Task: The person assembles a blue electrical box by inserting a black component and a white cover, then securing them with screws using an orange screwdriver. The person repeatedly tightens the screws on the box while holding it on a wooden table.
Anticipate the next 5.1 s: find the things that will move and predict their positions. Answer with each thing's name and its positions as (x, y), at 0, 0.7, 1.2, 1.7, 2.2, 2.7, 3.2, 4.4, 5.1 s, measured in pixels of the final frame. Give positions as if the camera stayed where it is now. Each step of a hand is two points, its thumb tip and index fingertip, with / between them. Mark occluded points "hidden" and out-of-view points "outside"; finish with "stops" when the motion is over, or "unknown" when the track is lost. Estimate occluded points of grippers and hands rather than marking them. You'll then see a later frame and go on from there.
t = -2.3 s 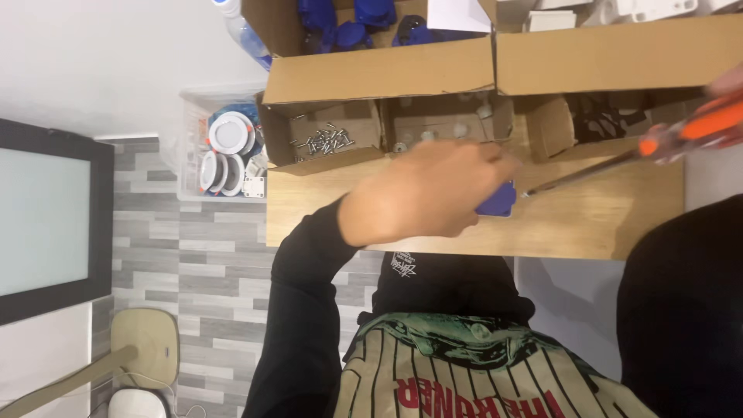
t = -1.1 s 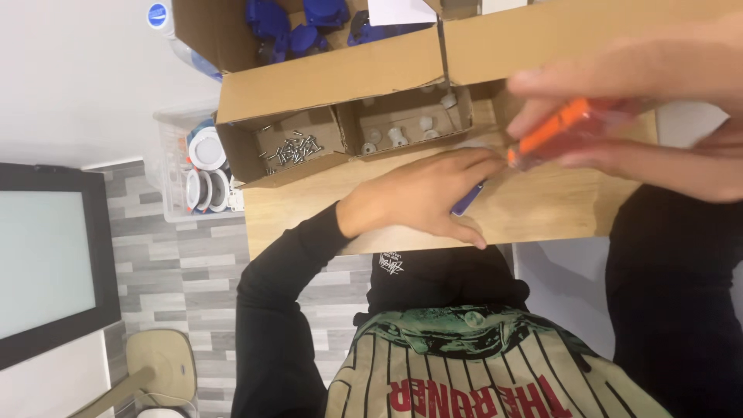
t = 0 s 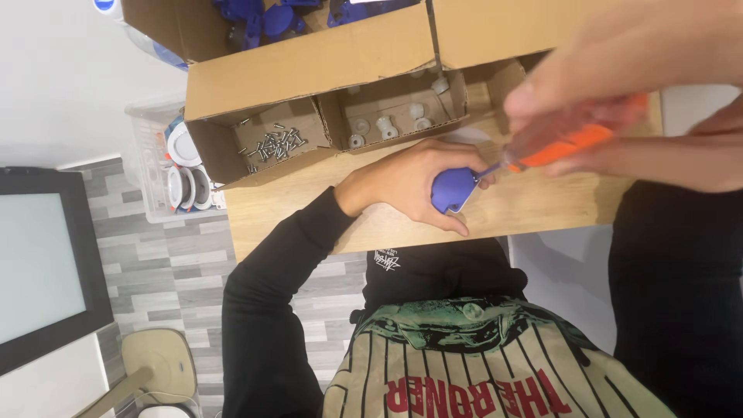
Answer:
orange-handled screwdriver: (520, 154) (522, 150) (516, 148) (535, 150) (509, 152) (521, 173) (513, 145) (519, 154) (514, 155)
right hand: (510, 113)/(592, 135) (627, 205)/(580, 134) (522, 172)/(499, 114) (476, 145)/(466, 82) (547, 175)/(527, 154) (539, 145)/(512, 170) (470, 204)/(480, 102) (501, 204)/(497, 118) (473, 191)/(557, 150)

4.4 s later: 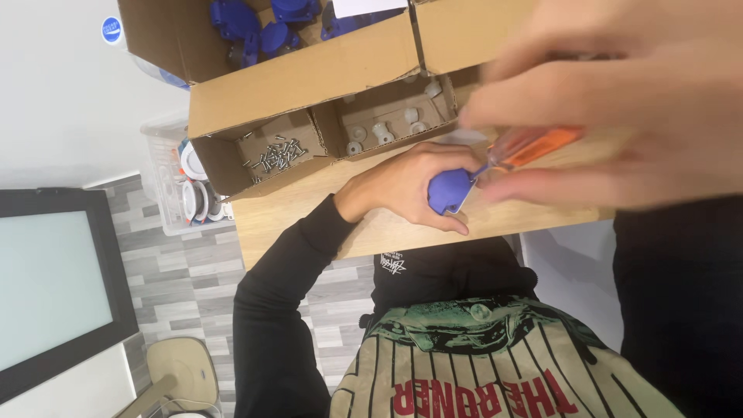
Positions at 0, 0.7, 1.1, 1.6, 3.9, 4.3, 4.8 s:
orange-handled screwdriver: (502, 154) (499, 155) (521, 181) (502, 177) (379, 95) (282, 134) (281, 117)
white electrical box with blue lid: (449, 190) (448, 190) (450, 190) (449, 190) (475, 186) (468, 191) (465, 190)
left hand: (466, 238)/(477, 183) (465, 237)/(478, 182) (468, 235)/(478, 183) (468, 234)/(484, 181) (488, 216)/(482, 171) (483, 217)/(490, 175) (479, 226)/(475, 178)
right hand: (488, 204)/(478, 120) (460, 192)/(543, 148) (441, 162)/(464, 129) (532, 195)/(467, 153) (434, 66)/(418, 35) (302, 143)/(297, 127) (318, 113)/(328, 79)

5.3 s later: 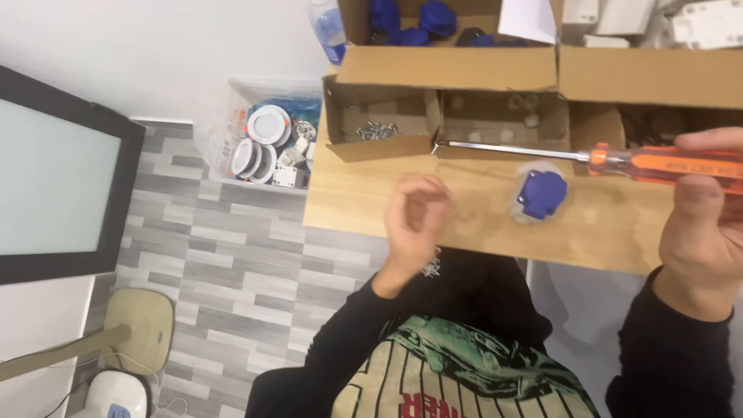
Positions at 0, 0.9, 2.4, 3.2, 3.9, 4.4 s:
orange-handled screwdriver: (601, 159) (640, 248) (676, 199) (666, 199) (647, 196) (656, 212)
small silver screw: (435, 149) (476, 228) (595, 226) (600, 228) (588, 223) (607, 229)
left hand: (441, 200)/(438, 190) (478, 239)/(476, 232) (552, 232)/(560, 192) stops
right hand: (701, 173)/(677, 146) outside/(716, 242) (729, 192)/outside (653, 203)/(707, 118) (635, 178)/(719, 130) (673, 221)/(717, 149)

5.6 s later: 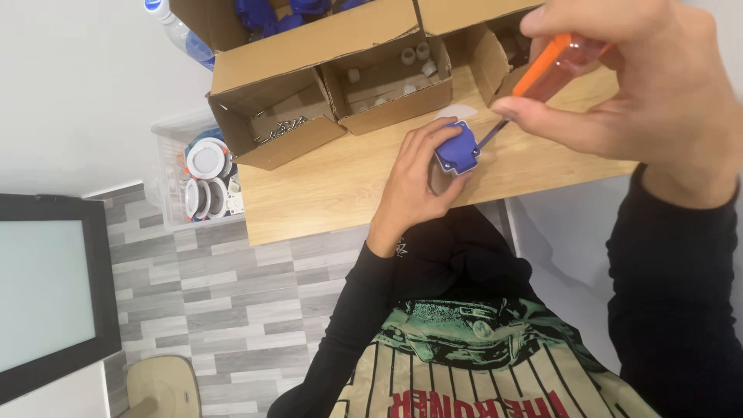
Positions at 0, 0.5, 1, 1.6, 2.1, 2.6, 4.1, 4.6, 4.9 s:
orange-handled screwdriver: (519, 101) (513, 120) (519, 103) (511, 113) (511, 124) (504, 103) (495, 136) (493, 141) (483, 140)
left hand: (471, 171)/(460, 131) (472, 171)/(460, 131) (471, 172)/(460, 131) (471, 172)/(461, 130) (472, 173)/(460, 131) (472, 173)/(460, 132) (457, 177)/(432, 134) (459, 178)/(444, 165) (457, 173)/(456, 172)
right hand: (495, 108)/(527, 34) (557, 109)/(525, 33) (478, 114)/(524, 41) (495, 116)/(518, 43) (541, 121)/(496, 66) (481, 110)/(499, 41) (520, 138)/(536, 107) (503, 147)/(511, 121) (484, 162)/(478, 118)

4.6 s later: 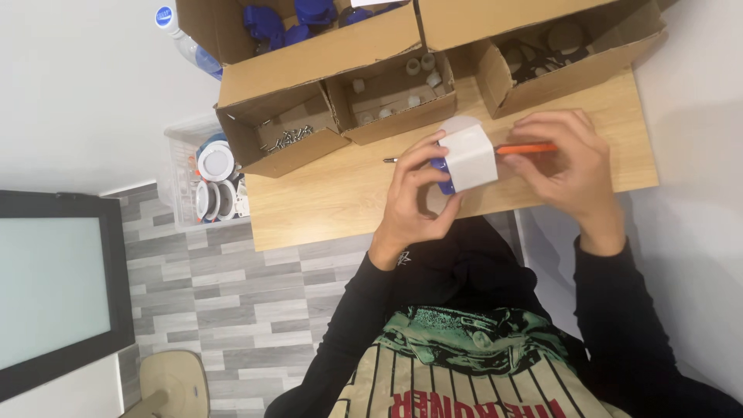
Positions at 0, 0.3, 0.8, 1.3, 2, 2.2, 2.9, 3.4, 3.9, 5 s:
white electrical box with blue lid: (466, 160) (472, 161) (471, 172) (471, 169) (465, 173) (470, 162) (469, 170) (470, 170) (466, 172) (473, 175)
left hand: (461, 188)/(445, 175) (459, 182)/(458, 182) (477, 205)/(455, 145) (474, 210)/(454, 140) (470, 198)/(453, 138) (471, 193)/(460, 148) (473, 195)/(465, 158) (470, 196)/(460, 151) (473, 201)/(458, 143) (479, 206)/(462, 150)
right hand: (506, 157)/(515, 131) (487, 172)/(482, 127) (474, 202)/(483, 149) (479, 193)/(489, 142) (475, 197)/(483, 141) (498, 189)/(490, 127) (495, 181)/(490, 129) (485, 198)/(489, 141) (479, 194)/(487, 144) (489, 188)/(492, 134)

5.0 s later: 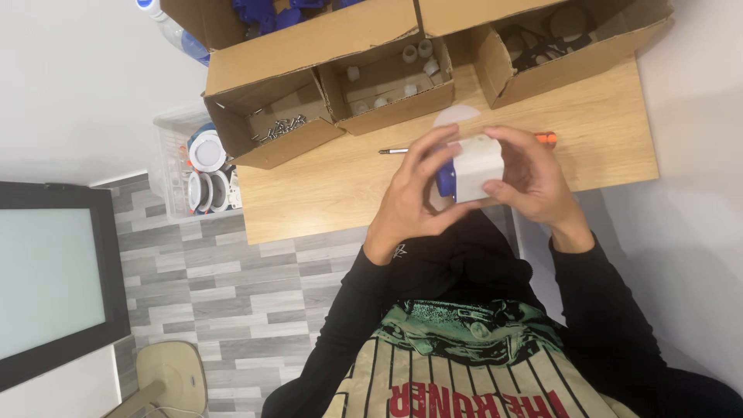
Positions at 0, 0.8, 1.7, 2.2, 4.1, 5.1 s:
white electrical box with blue lid: (471, 170) (465, 167) (209, 183) hidden hidden hidden
left hand: (477, 202)/(461, 144) (477, 205)/(468, 155) (229, 172)/(198, 170) (252, 166)/(235, 155) unknown
right hand: (487, 183)/(490, 127) (480, 198)/(481, 146) (508, 185)/(498, 146) (496, 181)/(485, 149) (499, 172)/(488, 150) (546, 40)/(573, 44)

